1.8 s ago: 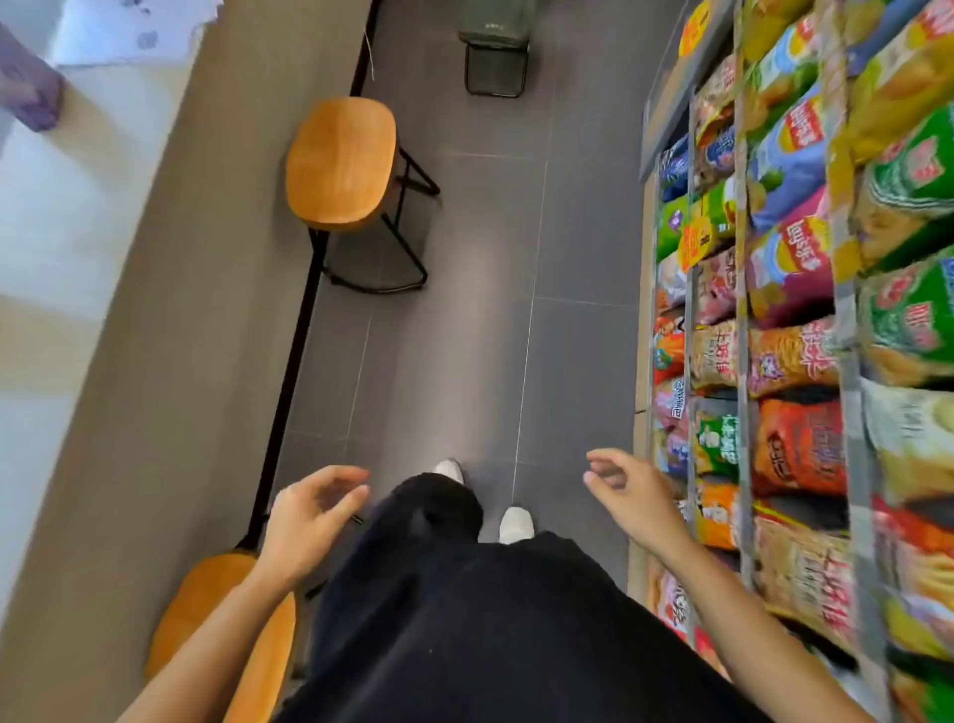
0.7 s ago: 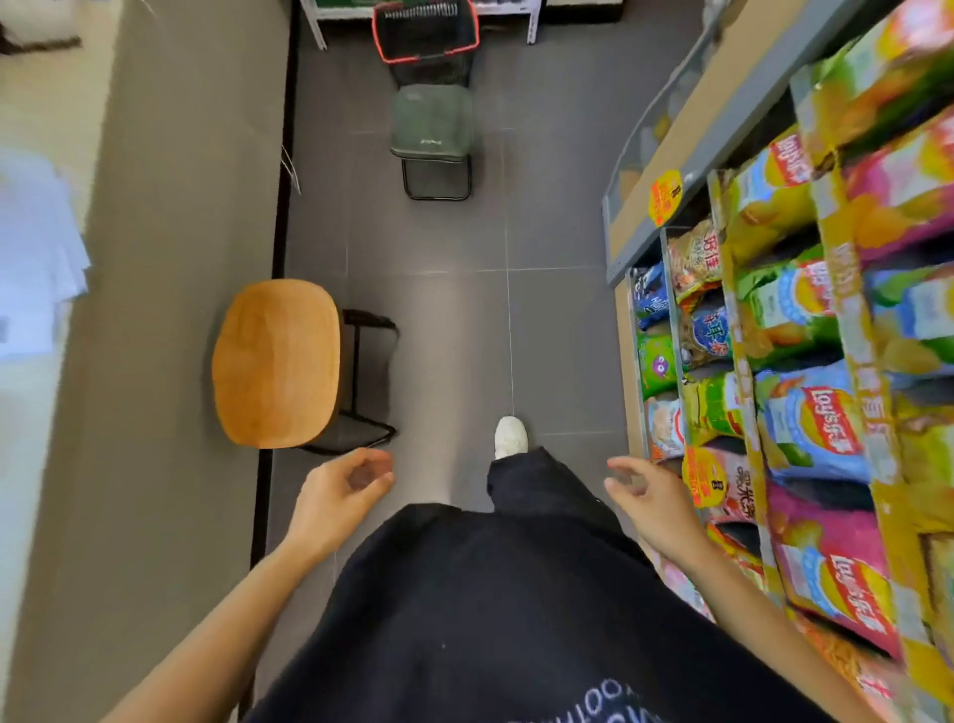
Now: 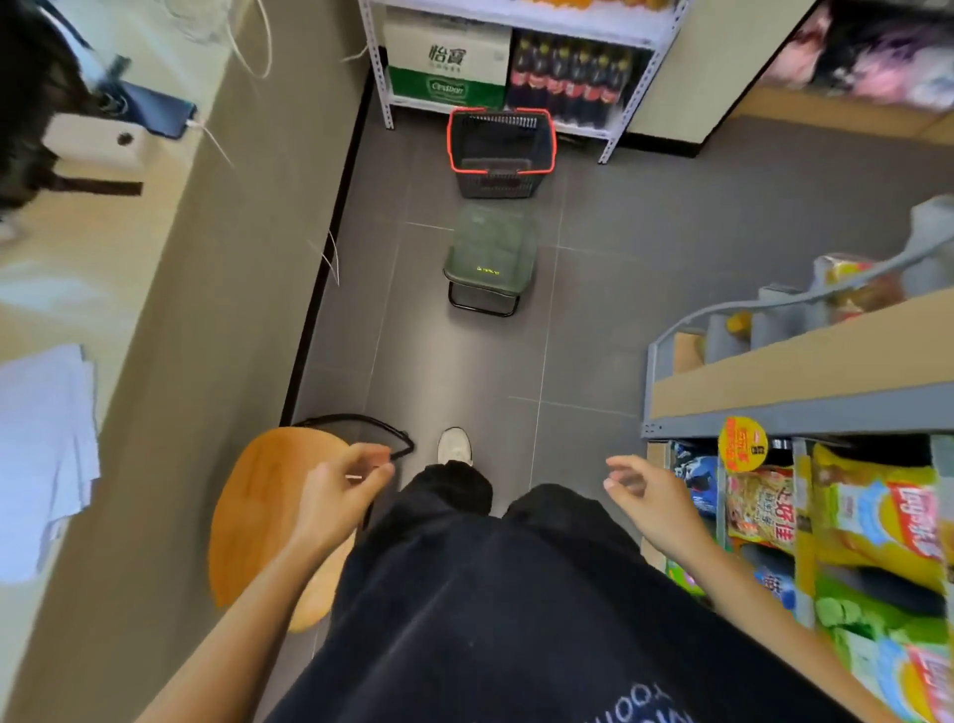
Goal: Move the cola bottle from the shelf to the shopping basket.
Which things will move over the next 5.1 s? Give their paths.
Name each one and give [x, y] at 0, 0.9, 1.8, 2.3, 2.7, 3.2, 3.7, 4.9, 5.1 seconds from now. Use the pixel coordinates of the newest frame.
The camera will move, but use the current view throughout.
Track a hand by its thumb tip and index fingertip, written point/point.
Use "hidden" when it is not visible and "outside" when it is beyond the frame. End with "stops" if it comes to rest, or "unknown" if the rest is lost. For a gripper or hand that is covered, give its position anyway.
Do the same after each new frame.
cola bottle with yellow cap: hidden outside outside outside outside outside [515, 44] [523, 51] [529, 49]
left hand: [387, 466]/[390, 456] [413, 122]/[420, 106] outside outside outside outside [511, 32]/[517, 38] [528, 48]/[520, 16] [532, 31]/[531, 16]
right hand: [608, 483]/[606, 465] [592, 101]/[586, 100] outside outside [510, 6]/outside [492, 28]/outside [510, 82]/[514, 70] [516, 76]/[524, 64] [519, 76]/[530, 60]

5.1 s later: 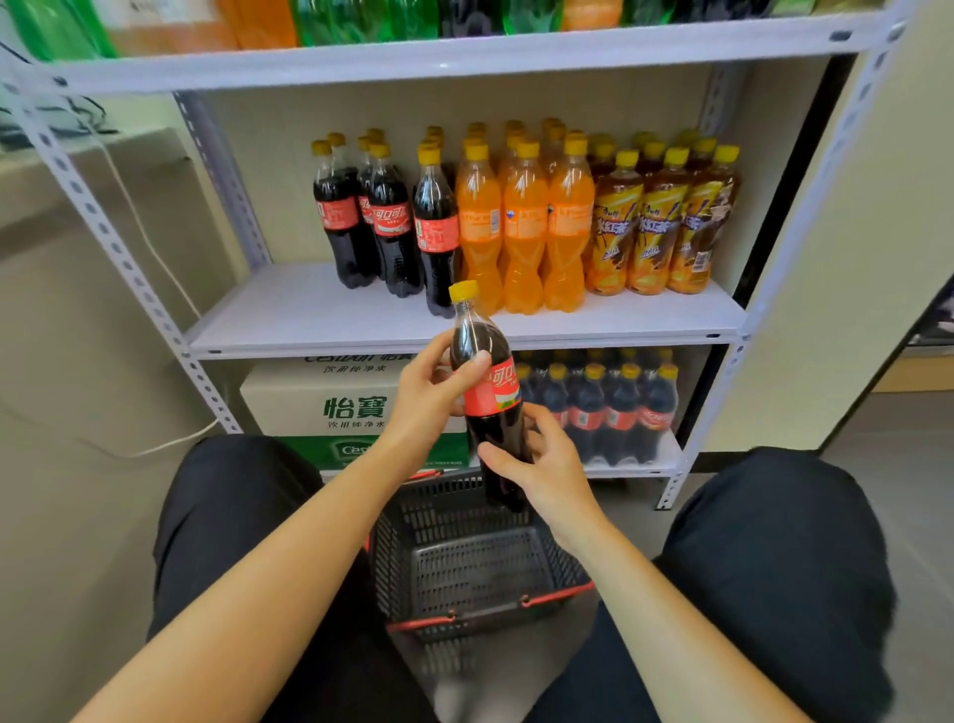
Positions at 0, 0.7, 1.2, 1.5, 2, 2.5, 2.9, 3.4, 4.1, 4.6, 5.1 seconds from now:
cola bottle with yellow cap: [490, 395] [497, 481] [513, 497] [512, 466] [523, 381] [508, 395] [513, 408] [514, 400] [357, 289] [254, 222] [258, 211]
left hand: [489, 354]/[483, 328] [484, 433]/[482, 390] [477, 421]/[500, 404] [487, 411]/[476, 338] [497, 454]/[501, 382] [485, 426]/[487, 379] [481, 456]/[493, 401] [471, 450]/[483, 415] [377, 364]/[364, 328] [284, 276]/[256, 250] [285, 261]/[257, 241]
right hand: [479, 446]/[499, 407] [491, 529]/[511, 470] [507, 546]/[525, 486] [502, 525]/[514, 474] [528, 373]/[509, 393] [519, 385]/[503, 395] [526, 401]/[503, 413] [518, 408]/[503, 412] [389, 336]/[392, 318] [346, 299]/[370, 262] [332, 269]/[361, 255]

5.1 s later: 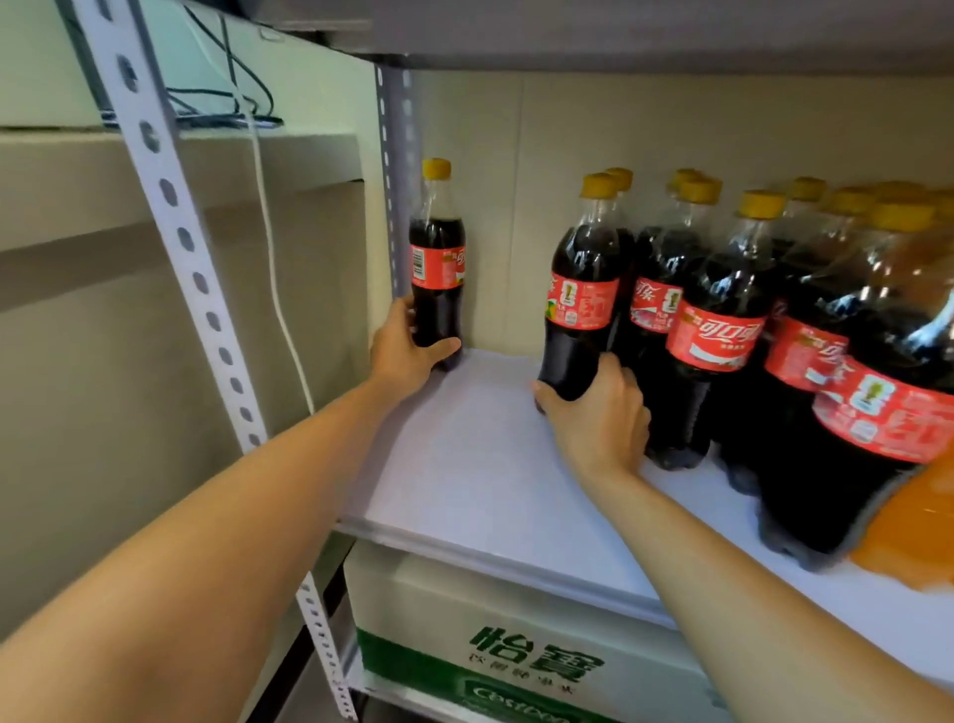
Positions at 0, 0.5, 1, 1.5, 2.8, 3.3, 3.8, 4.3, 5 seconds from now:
cola bottle with yellow cap: [581, 298] [567, 297] [675, 320] hidden hidden hidden hidden hidden hidden
left hand: [454, 347]/[420, 309] [465, 329]/[428, 318] [485, 354]/[465, 323] [696, 462]/[683, 415] [794, 607]/[743, 486] [742, 563]/[727, 507] outside/[862, 578] outside outside
right hand: [539, 384]/[589, 368] [537, 385]/[573, 361] [541, 424]/[565, 384] outside/[708, 640] outside outside outside/[862, 707] outside outside

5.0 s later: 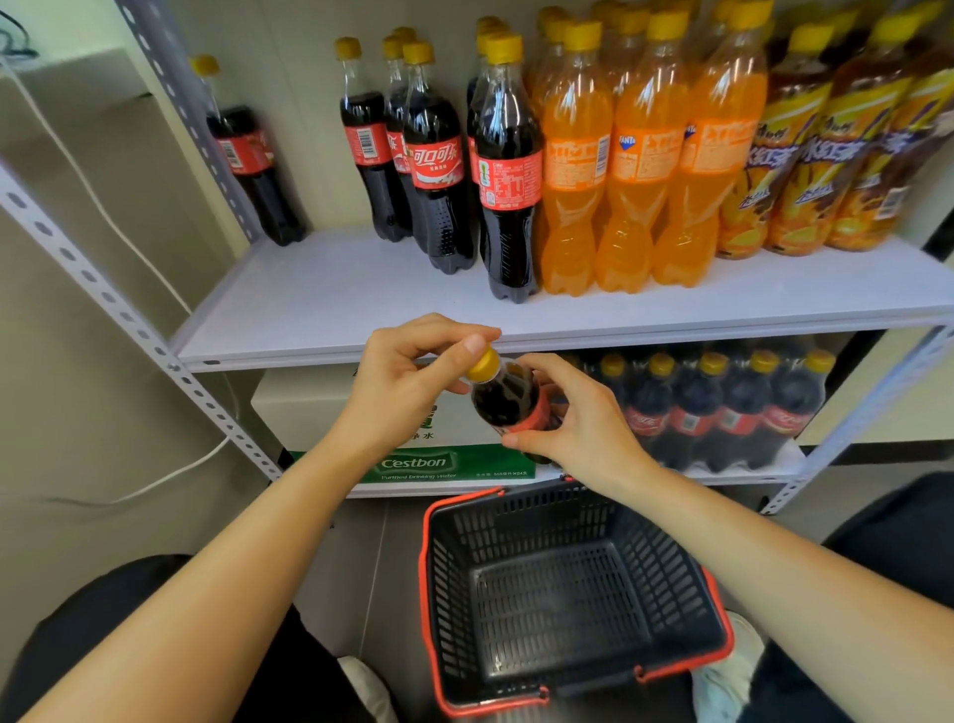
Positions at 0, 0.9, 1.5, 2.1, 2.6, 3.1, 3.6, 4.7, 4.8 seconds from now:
cola bottle with yellow cap: [510, 395] [564, 345] [601, 323] [613, 312] [552, 291] [356, 214] [244, 182] [229, 178] [229, 178]
cola bottle with yellow cap: [508, 176] [508, 176] [508, 176] [508, 176] [508, 176] [510, 177] [472, 192] [377, 192] [375, 195]
left hand: [479, 340]/[495, 332] [507, 412]/[513, 346] [523, 387]/[515, 304] [493, 370]/[508, 341] [530, 403]/[516, 330] [395, 302]/[371, 272] [285, 248]/[243, 227] [298, 228]/[285, 218] [312, 205]/[314, 204]
right hand: [501, 439]/[510, 362] [567, 338]/[571, 324] [651, 284]/[616, 301] [642, 284]/[618, 281] [547, 294]/[565, 258] [477, 281]/[523, 233] [444, 276]/[475, 252] [379, 277]/[386, 243] [381, 278]/[386, 252]

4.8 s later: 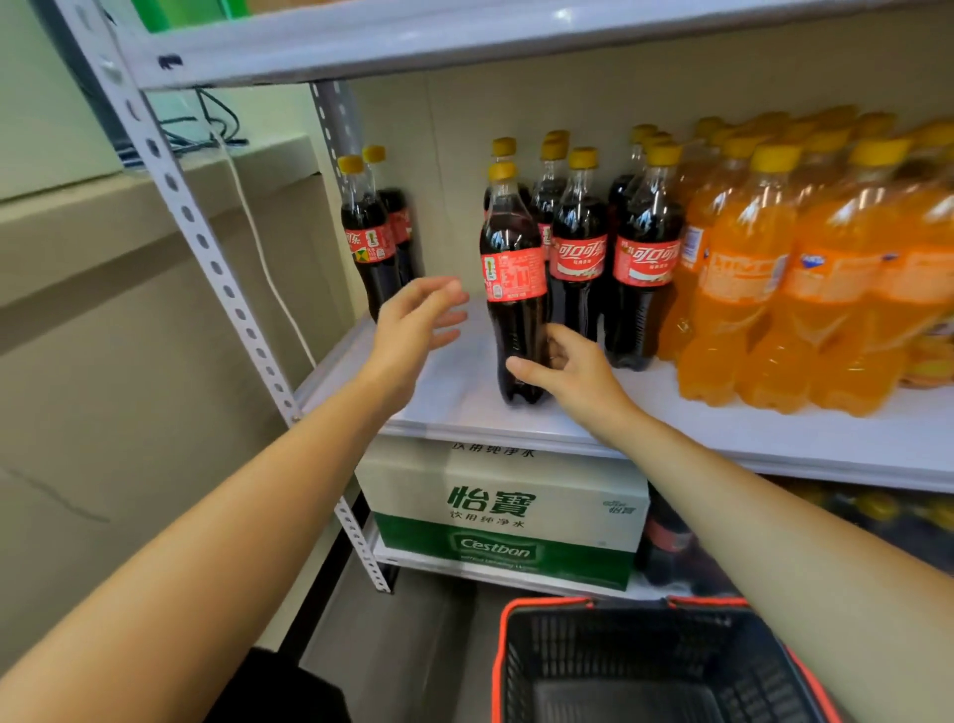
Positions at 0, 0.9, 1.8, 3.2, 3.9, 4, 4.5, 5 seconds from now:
cola bottle with yellow cap: [514, 282] [584, 407] [613, 428] [640, 566] [643, 568] [642, 564] [683, 497] [645, 519]
left hand: [457, 289]/[455, 285] [550, 378]/[557, 373] [569, 408]/[566, 382] [632, 537]/[636, 508] [604, 497]/[603, 471] [594, 483]/[594, 460] [652, 587]/[632, 504] [652, 613]/[628, 493]
right hand: [510, 364]/[517, 338] [636, 492]/[634, 461] [694, 497]/[671, 475] [627, 616]/[632, 528] [623, 619]/[618, 515] [625, 614]/[620, 515] [679, 478]/[643, 476] [668, 453]/[604, 468]

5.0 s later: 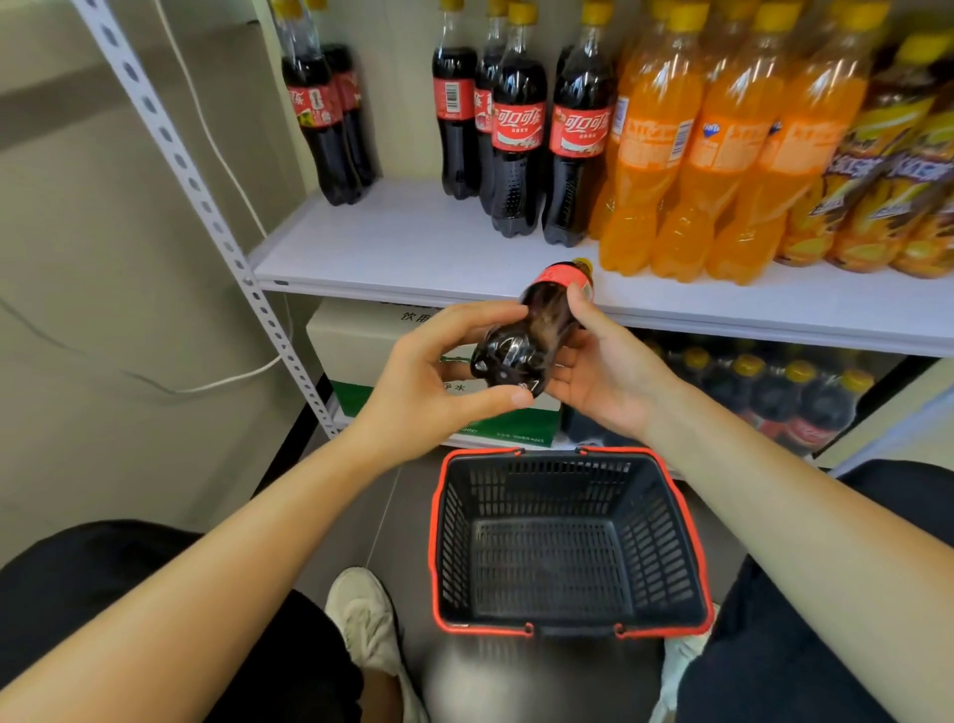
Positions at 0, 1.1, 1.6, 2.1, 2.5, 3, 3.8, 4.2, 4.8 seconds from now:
cola bottle with yellow cap: [534, 331] [479, 265] [348, 141] [287, 121] [288, 118] [296, 124] stops
cola bottle with yellow cap: [517, 124] [517, 124] [517, 124] [507, 128] [501, 134] [496, 177] [497, 324] [481, 317] [480, 324]
left hand: [527, 390]/[521, 308] [493, 336]/[486, 299] [387, 217]/[357, 184] [331, 183]/[289, 152] [339, 190]/[292, 154] [393, 201]/[393, 186] [482, 302]/[497, 295] [478, 297]/[476, 284] [476, 299]/[461, 260]
right hand: [563, 288]/[520, 314] [487, 274]/[487, 268] [473, 229]/[536, 176] [472, 221]/[523, 197] [470, 211]/[510, 192] [472, 273]/[493, 242] [514, 401]/[510, 377] [544, 364]/[524, 363] [515, 391]/[509, 380]

